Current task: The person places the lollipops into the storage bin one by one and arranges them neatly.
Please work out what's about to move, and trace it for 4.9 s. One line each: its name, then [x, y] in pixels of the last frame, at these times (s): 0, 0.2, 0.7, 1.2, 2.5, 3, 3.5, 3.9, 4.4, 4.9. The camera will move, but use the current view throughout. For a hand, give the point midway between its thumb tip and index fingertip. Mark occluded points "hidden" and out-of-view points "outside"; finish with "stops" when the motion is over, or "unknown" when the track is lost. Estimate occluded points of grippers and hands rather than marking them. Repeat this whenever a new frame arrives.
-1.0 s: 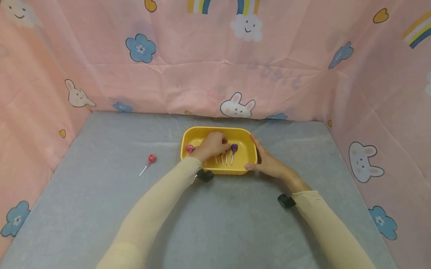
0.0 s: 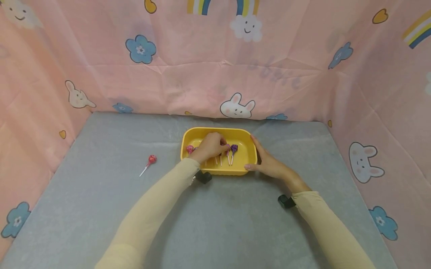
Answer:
left hand: [234, 147] [233, 146] [227, 138] [211, 135] [168, 146] [164, 153] [163, 156] stops

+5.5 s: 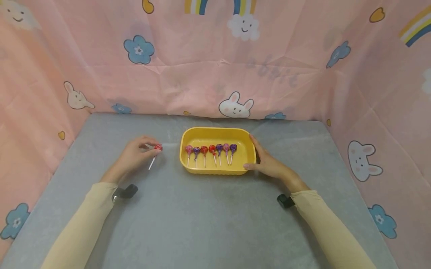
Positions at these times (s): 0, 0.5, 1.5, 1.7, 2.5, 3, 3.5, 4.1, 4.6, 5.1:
red lollipop: [156, 154] [165, 147] [198, 135] [204, 133] [223, 126] [234, 133] [240, 137] [240, 142] [240, 145] [240, 148]
left hand: [168, 149] [177, 142] [209, 129] [215, 128] [232, 123] [243, 127] [248, 132] [247, 136] [247, 138] [247, 142]

